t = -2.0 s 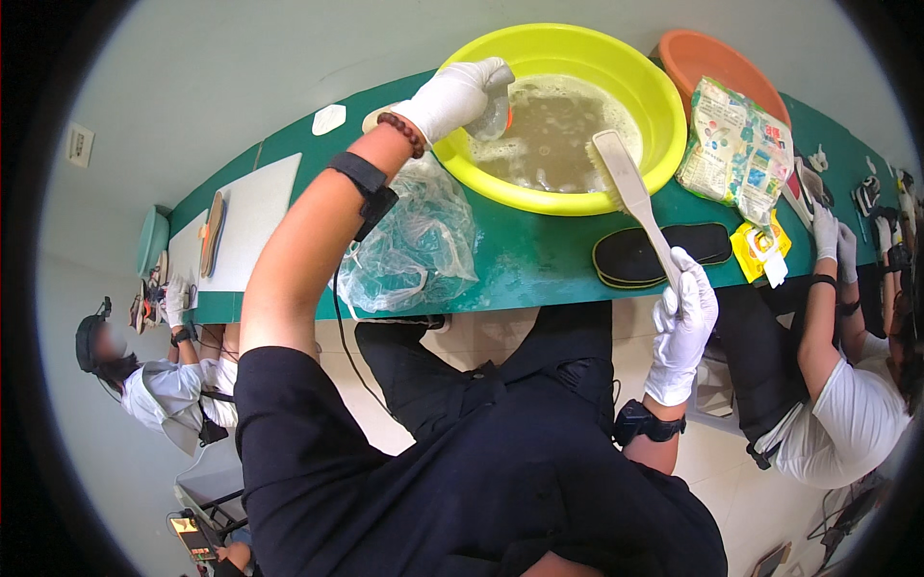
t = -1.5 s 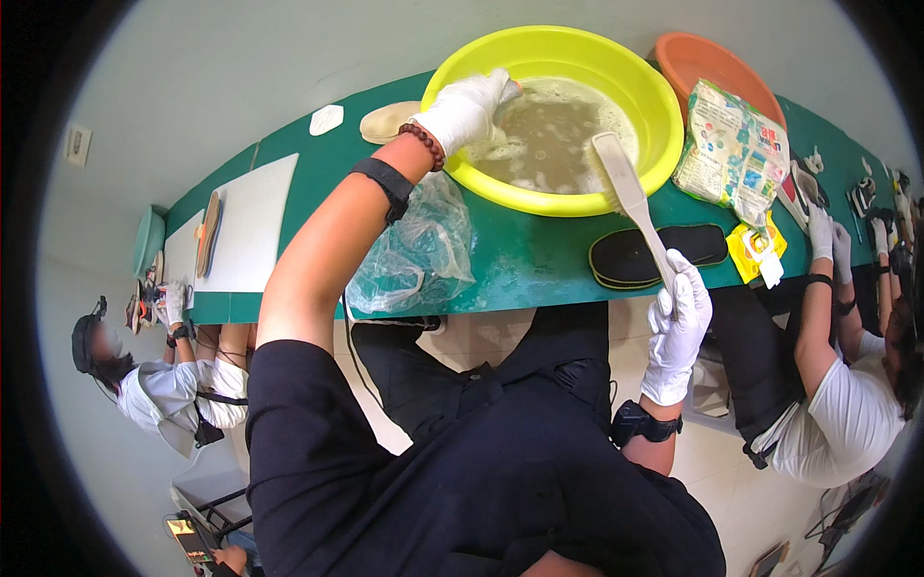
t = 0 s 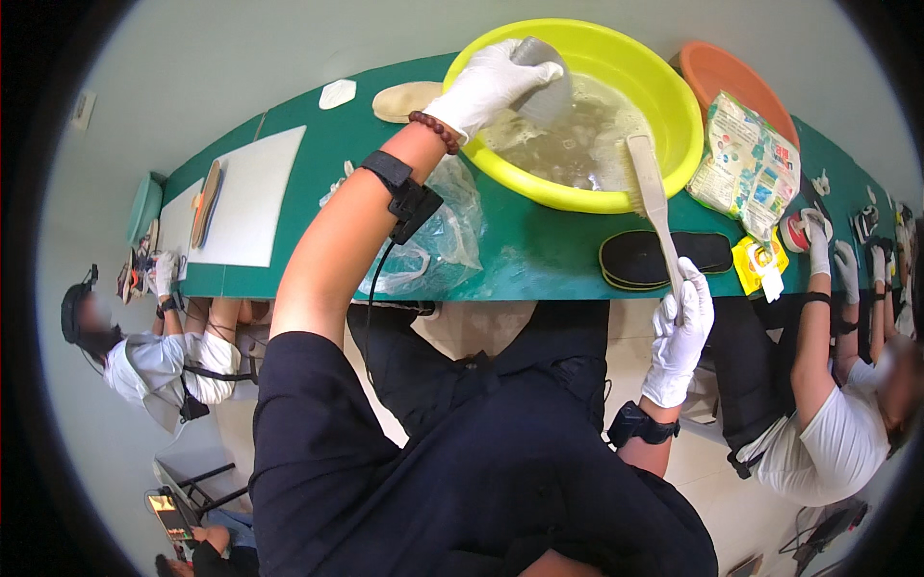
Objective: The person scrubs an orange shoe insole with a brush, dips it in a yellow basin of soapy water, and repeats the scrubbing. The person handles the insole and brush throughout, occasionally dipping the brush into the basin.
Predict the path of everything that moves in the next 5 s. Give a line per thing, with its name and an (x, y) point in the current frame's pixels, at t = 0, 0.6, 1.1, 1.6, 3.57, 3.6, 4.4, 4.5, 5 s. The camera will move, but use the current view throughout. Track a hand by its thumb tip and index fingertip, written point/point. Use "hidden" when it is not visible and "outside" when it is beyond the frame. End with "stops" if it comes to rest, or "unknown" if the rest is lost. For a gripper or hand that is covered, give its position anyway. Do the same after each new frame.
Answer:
orange insole with grey underside: (541, 84) (461, 89) (420, 191) (360, 252) (373, 243) (374, 239) (394, 236) (395, 236) (386, 233)
long-handled beige scrub brush: (657, 211) (652, 211) (534, 97) (445, 158) (575, 120) (574, 117) (529, 122) (481, 190) (418, 285)
left hand: (557, 75)/(545, 58) (412, 70)/(460, 65) (452, 218)/(434, 172) (386, 270)/(364, 235) (351, 259)/(387, 234) (352, 257)/(388, 233) (376, 249)/(408, 229) (375, 247)/(409, 228) (368, 255)/(405, 229)
right hand: (689, 281)/(681, 261) (643, 288)/(632, 265) (494, 182)/(516, 173) (432, 241)/(457, 239) (608, 142)/(600, 124) (609, 141)/(600, 122) (570, 193)/(567, 148) (527, 253)/(514, 203) (428, 321)/(421, 277)

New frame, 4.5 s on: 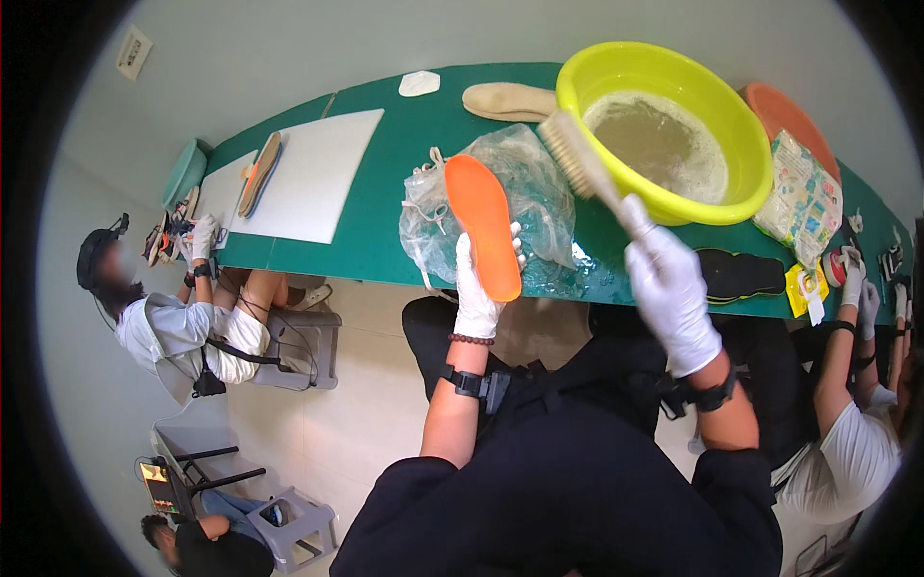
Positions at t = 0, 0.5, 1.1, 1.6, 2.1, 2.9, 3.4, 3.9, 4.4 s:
long-handled beige scrub brush: (602, 185) (510, 277) (509, 291) (509, 303) (510, 303) (505, 302) (505, 320) (510, 318) (515, 301)
left hand: (463, 235)/(499, 221) (458, 241)/(496, 221) (465, 235)/(507, 233) (471, 235)/(499, 235) (479, 237)/(503, 240) (474, 235)/(500, 245) (475, 237)/(503, 249) (489, 239)/(509, 247) (491, 232)/(510, 235)
right hand: (638, 251)/(634, 201) (514, 316)/(515, 269) (522, 331)/(515, 282) (521, 317)/(499, 333) (514, 325)/(513, 341) (511, 323)/(507, 342) (508, 341)/(507, 363) (514, 340)/(510, 363) (523, 320)/(519, 344)

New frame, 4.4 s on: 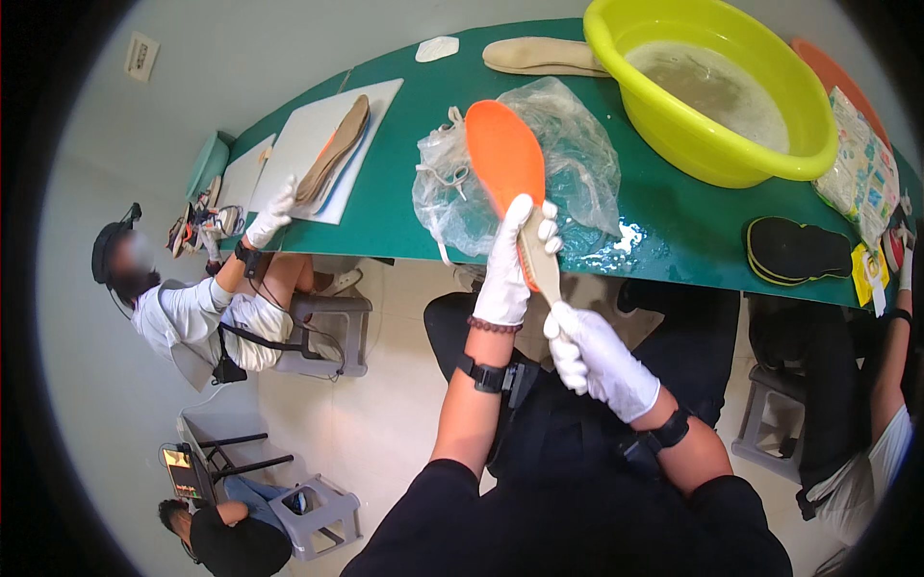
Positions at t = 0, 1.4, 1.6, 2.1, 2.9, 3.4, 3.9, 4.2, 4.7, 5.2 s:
orange insole with grey underside: (515, 185) (523, 163) (533, 163) (498, 169) (498, 163) (516, 168) (516, 171) (478, 182) (511, 234) (535, 240)
long-handled beige scrub brush: (549, 281) (559, 283) (557, 265) (556, 289) (550, 283) (557, 271) (559, 270) (581, 280) (586, 249) (591, 266)
left hand: (519, 198)/(542, 203) (535, 186)/(540, 199) (550, 190)/(561, 171) (529, 193)/(533, 165) (530, 186)/(532, 166) (556, 198)/(549, 179) (541, 197)/(555, 183) (509, 200)/(512, 169) (542, 274)/(532, 208) (540, 279)/(542, 265)
right hand: (559, 304)/(553, 334) (564, 292)/(575, 335) (564, 282)/(578, 324) (575, 317)/(575, 350) (569, 319)/(573, 360) (573, 302)/(582, 346) (576, 294)/(582, 342) (599, 316)/(601, 356) (568, 311)/(561, 321) (570, 322)/(563, 322)

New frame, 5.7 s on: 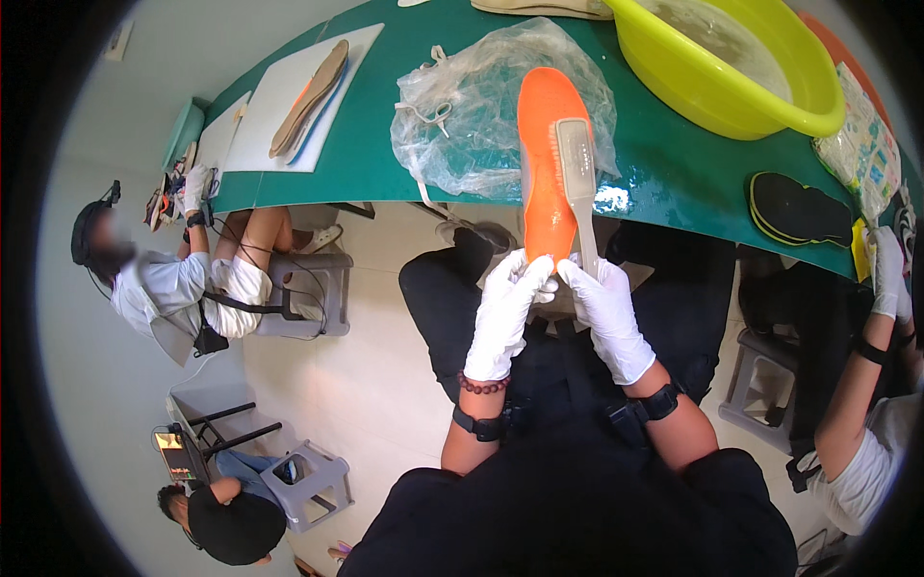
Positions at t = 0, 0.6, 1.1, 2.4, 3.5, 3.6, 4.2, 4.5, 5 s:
orange insole with grey underside: (546, 170) (557, 179) (562, 173) (554, 164) (508, 183) (499, 187) (507, 137) (533, 125) (492, 110)
long-handled beige scrub brush: (582, 209) (603, 203) (616, 213) (592, 263) (555, 275) (553, 285) (564, 270) (573, 216) (568, 224)
left hand: (544, 259)/(546, 258) (541, 257)/(550, 240) (544, 233)/(558, 221) (563, 258)/(557, 244) (493, 231)/(556, 223) (482, 226)/(546, 217) (528, 178)/(556, 177) (553, 174)/(577, 174) (530, 149)/(545, 139)
right hand: (563, 269)/(562, 276) (581, 265)/(590, 272) (608, 267)/(599, 275) (607, 316)/(600, 347) (578, 323)/(565, 280) (576, 327)/(563, 285) (584, 292)/(566, 249) (588, 252)/(572, 216) (596, 275)/(582, 228)

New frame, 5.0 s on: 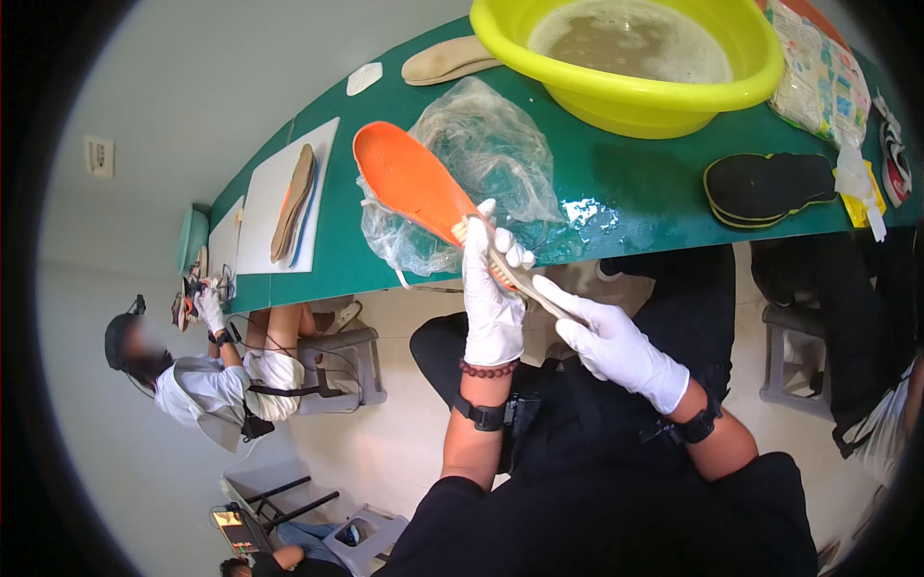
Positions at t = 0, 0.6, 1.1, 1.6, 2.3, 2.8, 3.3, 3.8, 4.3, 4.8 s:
orange insole with grey underside: (430, 198) (471, 178) stops
long-handled beige scrub brush: (525, 283) (540, 247) (537, 243) (534, 252) (533, 254) (525, 247) (518, 235) (527, 236) (517, 240) (516, 239)
tan-brown insole: (293, 202) (293, 202) (293, 202) (294, 196) (276, 187) (270, 191) (320, 98) (891, 213) (844, 233) (866, 265)
left hand: (473, 224)/(490, 205) (517, 217)/(536, 207) (370, 242)/(374, 236) (294, 238)/(274, 227) (282, 226)/(283, 236) (248, 226)/(242, 229) (282, 175)/(283, 150) (848, 236)/(840, 229) (857, 306)/(844, 304) (844, 324)/(835, 319)
right hand: (561, 324)/(541, 282) (575, 308)/(560, 255) (572, 297)/(560, 250) (575, 308)/(560, 261) (573, 315)/(556, 265) (558, 307)/(543, 252) (558, 299)/(562, 256) (547, 310)/(536, 285) (544, 318)/(529, 295) (539, 326)/(526, 308)

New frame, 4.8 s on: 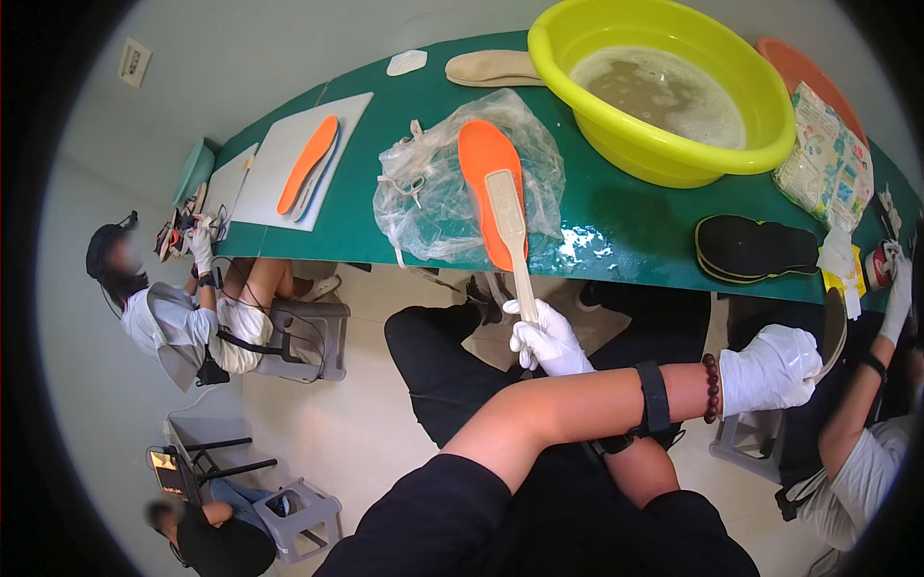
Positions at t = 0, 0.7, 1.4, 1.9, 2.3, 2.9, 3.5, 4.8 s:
orange insole with grey underside: (492, 183) (492, 183) (492, 183) (494, 192) (497, 191) (492, 190) (491, 194) (465, 163)
long-handled beige scrub brush: (515, 245) (523, 247) (527, 244) (588, 268) (586, 277) (696, 87) (693, 106) (685, 76)
left hand: (803, 381)/(795, 376) (812, 382)/(801, 380) (445, 267)/(457, 248) (495, 205)/(469, 198) (486, 192)/(478, 208) (480, 193)/(474, 207) (474, 208)/(477, 215) (443, 176)/(452, 181)
right hand: (519, 329)/(510, 311) (526, 332)/(513, 316) (546, 301)/(539, 307) (609, 346)/(613, 363) (610, 355)/(616, 368) (740, 189)/(738, 134) (709, 110)/(702, 98) (730, 119)/(715, 121)

